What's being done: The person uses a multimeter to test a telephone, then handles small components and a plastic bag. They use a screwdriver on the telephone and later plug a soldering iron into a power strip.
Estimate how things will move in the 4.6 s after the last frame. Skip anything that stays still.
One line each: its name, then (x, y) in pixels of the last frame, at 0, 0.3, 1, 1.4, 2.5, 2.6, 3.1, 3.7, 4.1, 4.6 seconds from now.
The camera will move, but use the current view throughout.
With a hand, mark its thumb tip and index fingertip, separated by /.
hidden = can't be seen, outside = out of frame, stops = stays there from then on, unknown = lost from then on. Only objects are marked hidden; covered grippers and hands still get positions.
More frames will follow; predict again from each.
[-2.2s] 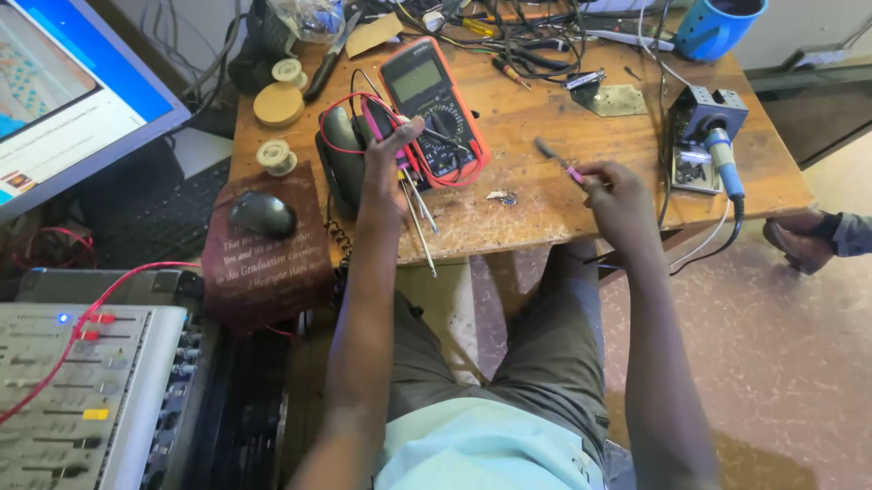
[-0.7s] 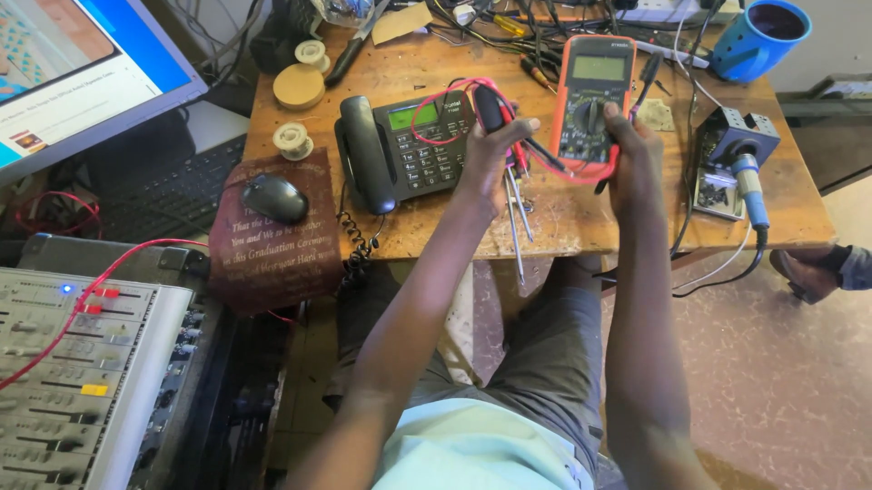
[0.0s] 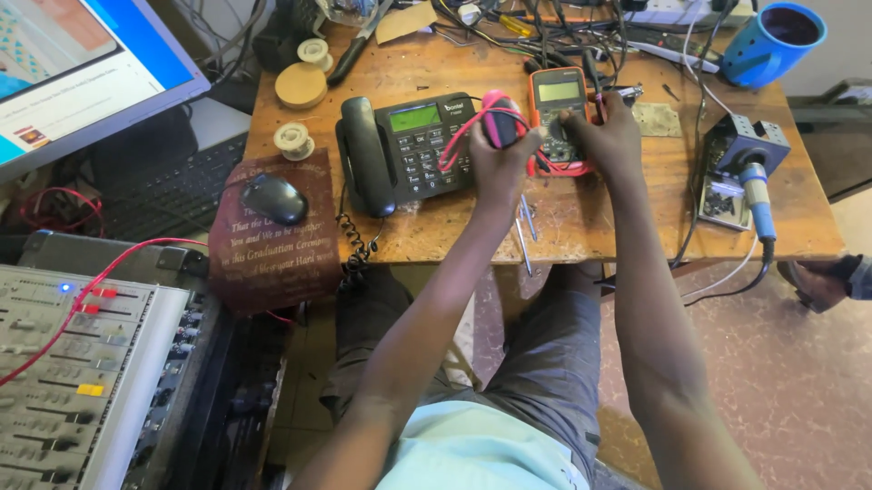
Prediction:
red-orange multimeter with leads: (560, 120) (571, 133) (568, 127) (571, 121) (559, 126) (556, 123) (568, 100) (558, 78) (556, 65) (559, 68)
bunch of screwdrivers: (507, 152) (552, 117) (570, 83) (570, 79) (546, 70) (546, 67) (551, 79) (531, 64) (511, 49) (509, 56)
small pink-handled brush: (595, 84) hidden hidden hidden hidden hidden hidden hidden hidden (579, 91)
left hand: (543, 136)/(511, 124) (587, 122)/(561, 96) (583, 90)/(551, 82) (582, 88)/(565, 88) (557, 74)/(549, 79) (557, 68)/(533, 62) (556, 89)/(515, 58) (554, 79)/(511, 54) (544, 79)/(527, 36) (540, 107)/(547, 57)
right hand: (560, 115)/(589, 98) (575, 114)/(588, 99) (569, 106)/(593, 65) (567, 98)/(588, 72) (555, 91)/(570, 80) (549, 92)/(562, 84) (566, 102)/(581, 75) (566, 95)/(568, 92) (574, 98)/(578, 96) (584, 102)/(581, 94)

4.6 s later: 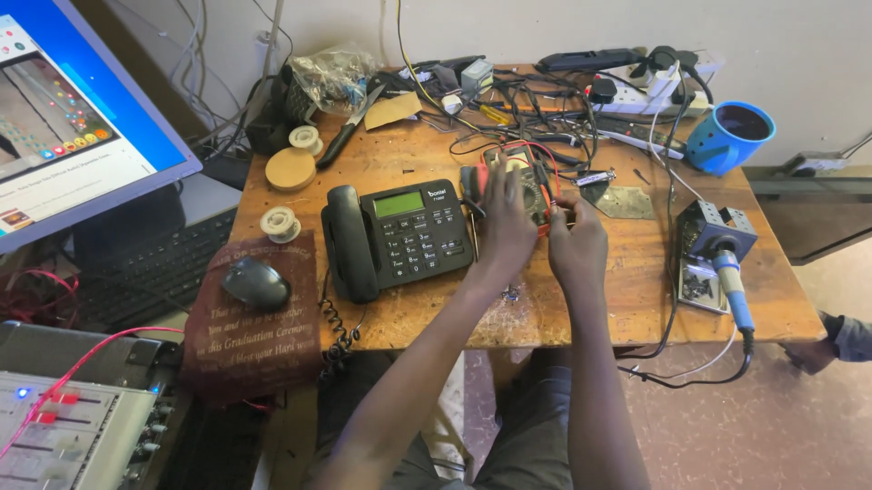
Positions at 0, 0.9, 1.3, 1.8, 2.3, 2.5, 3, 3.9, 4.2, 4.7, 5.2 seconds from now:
small pink-handled brush: (552, 199) (524, 241) (515, 241) (483, 231) (477, 220) (477, 219) (527, 262) (539, 277) (534, 300) (523, 306) (519, 284)
left hand: (516, 211)/(520, 168) (477, 274)/(489, 271) (473, 263)/(487, 255) (456, 273)/(473, 257) (454, 282)/(468, 269) (453, 285)/(465, 277) (474, 287)/(487, 271) (484, 302)/(500, 292) (464, 311)/(479, 282) (466, 301)/(473, 286) (434, 300)/(440, 280)
right hand: (557, 210)/(554, 201) (517, 253)/(522, 242) (509, 256)/(513, 244) (483, 252)/(486, 257) (480, 234)/(486, 234) (478, 230)/(489, 226) (530, 284)/(521, 284) (546, 300)/(545, 281) (546, 319)/(537, 302) (533, 320)/(520, 304) (536, 299)/(528, 283)

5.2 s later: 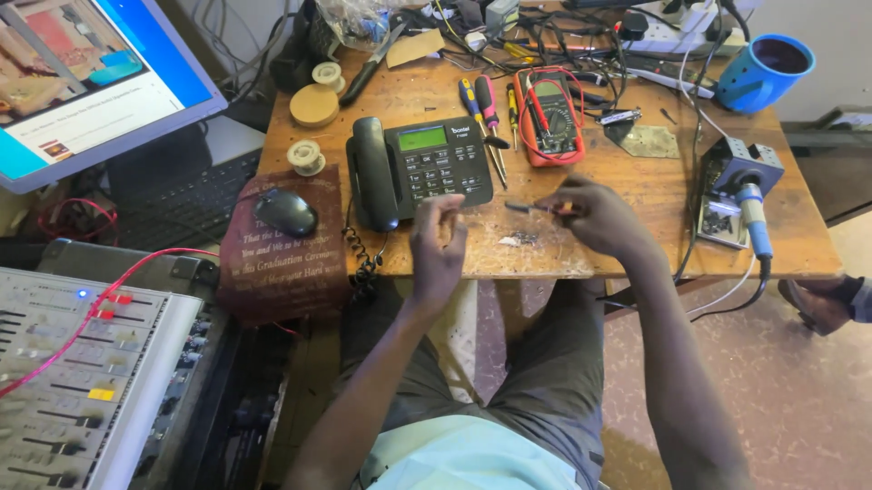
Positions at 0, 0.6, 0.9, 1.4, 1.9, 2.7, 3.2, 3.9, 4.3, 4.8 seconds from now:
small pink-handled brush: (537, 210) (530, 224) (550, 215) (565, 232) (549, 235) (546, 257) (552, 286) (541, 283) (522, 250) (532, 257)
small pile of metal scraps and debris: (518, 240) (518, 240) (518, 240) (518, 240) (518, 240) (515, 279) (518, 331) (515, 316) stops
left hand: (455, 220)/(462, 200) (398, 171)/(372, 130) (403, 165)/(378, 126) (490, 285)/(504, 289) (525, 280)/(561, 286) (526, 274)/(559, 278) (518, 277)/(558, 280) (524, 278)/(555, 280) stops
right hand: (553, 224)/(546, 209) (544, 235)/(534, 220) (566, 230)/(556, 211) (572, 250)/(569, 235) (556, 249)/(554, 237) (556, 274)/(551, 257) (563, 304)/(555, 286) (563, 294)/(550, 278) (535, 268)/(533, 255) (552, 269)/(539, 256)

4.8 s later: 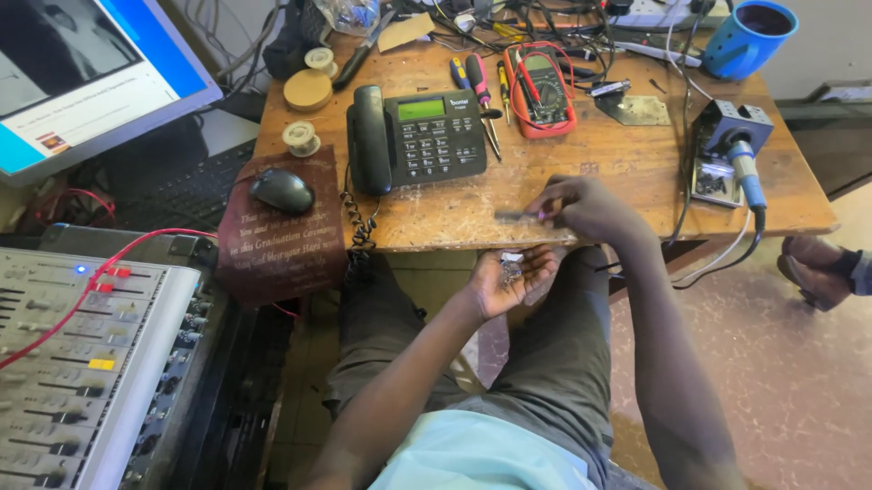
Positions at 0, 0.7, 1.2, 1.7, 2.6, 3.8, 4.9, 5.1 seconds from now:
small pink-handled brush: (526, 216) (530, 192) (517, 199) (515, 198) (521, 238) (553, 186) (537, 188) (518, 216)
small pile of metal scraps and debris: (510, 268) (504, 268) (493, 268) (489, 269) (473, 271) (454, 219) (502, 266) (501, 269)
left hand: (519, 247)/(546, 247) (512, 248)/(538, 247) (502, 248)/(527, 247) (498, 248)/(523, 247) (479, 251)/(505, 250) (448, 197)/(471, 187) (508, 247)/(534, 252) (507, 248)/(531, 254)
right hand: (546, 227)/(533, 215) (555, 218)/(540, 205) (542, 211)/(528, 203) (542, 213)/(525, 202) (545, 247)/(532, 238) (574, 206)/(560, 186) (560, 204)/(552, 195) (541, 228)/(526, 214)

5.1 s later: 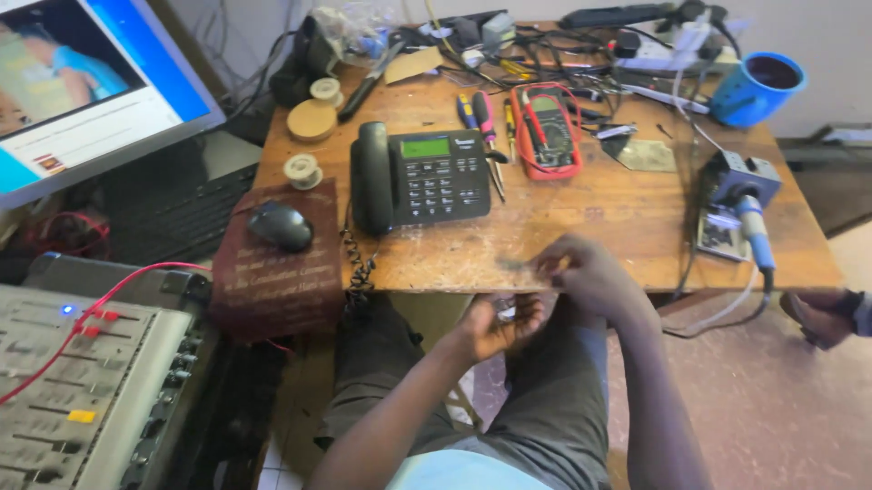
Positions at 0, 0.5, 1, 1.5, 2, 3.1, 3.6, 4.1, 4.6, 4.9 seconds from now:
small pink-handled brush: (526, 267) (534, 288) (533, 297) (523, 242) (508, 260) (509, 253) (493, 240) (501, 245) (489, 281) (503, 225)
small pile of metal scraps and debris: (505, 312) (506, 311) (507, 313) (500, 310) (477, 312) (483, 313) (478, 314) (480, 316) (473, 317) (471, 317)
left hand: (512, 291)/(537, 297) (511, 290)/(538, 297) (508, 290)/(536, 299) (507, 289)/(531, 296) (484, 293)/(508, 296) (489, 295)/(513, 295) (488, 293)/(508, 295) (488, 292)/(509, 294) (481, 290)/(504, 292) (477, 294)/(498, 292)
right hand: (550, 281)/(534, 264) (562, 303)/(551, 294) (552, 311)/(541, 298) (546, 263)/(534, 249) (532, 274)/(522, 265) (529, 267)/(521, 258) (509, 256)/(501, 244) (518, 264)/(511, 249) (510, 293)/(494, 282) (510, 245)/(505, 228)

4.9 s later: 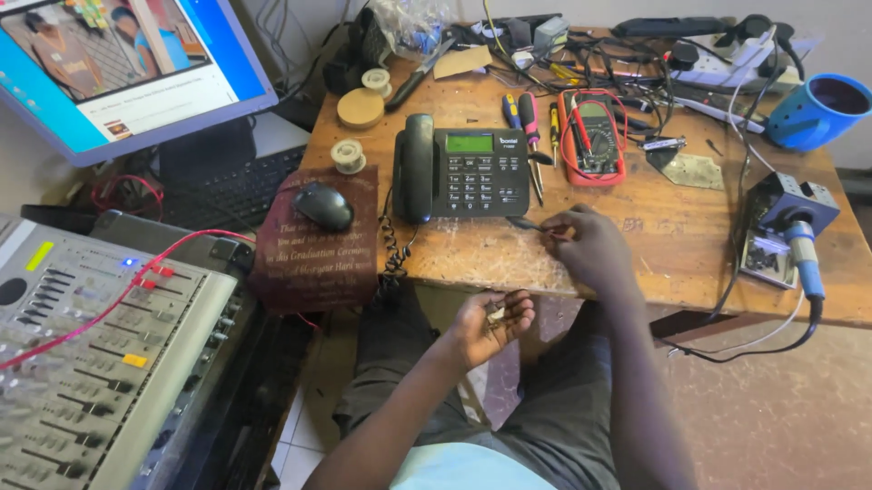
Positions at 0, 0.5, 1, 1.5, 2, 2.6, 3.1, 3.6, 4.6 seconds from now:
small pink-handled brush: (538, 227) (522, 282) (565, 292) (589, 295) (631, 281) (701, 301) (681, 296) (649, 220) (559, 219)
small pile of metal scraps and debris: (496, 316) (499, 315) (530, 315) (554, 321) (568, 324) (628, 335) (616, 331) (587, 324) (487, 229)
left hand: (504, 294)/(525, 294) (508, 293)/(530, 296) (541, 295)/(566, 300) (567, 297)/(593, 306) (580, 302)/(606, 310) (649, 316)/(671, 326) (636, 305)/(658, 317) (601, 301)/(624, 311) (486, 193)/(495, 203)
right hand: (543, 247)/(540, 231) (540, 290)/(532, 280) (584, 308)/(580, 294) (604, 314)/(599, 297) (633, 305)/(638, 285) (700, 326)/(699, 307) (696, 321)/(688, 310) (669, 230)/(677, 217) (591, 204)/(597, 197)

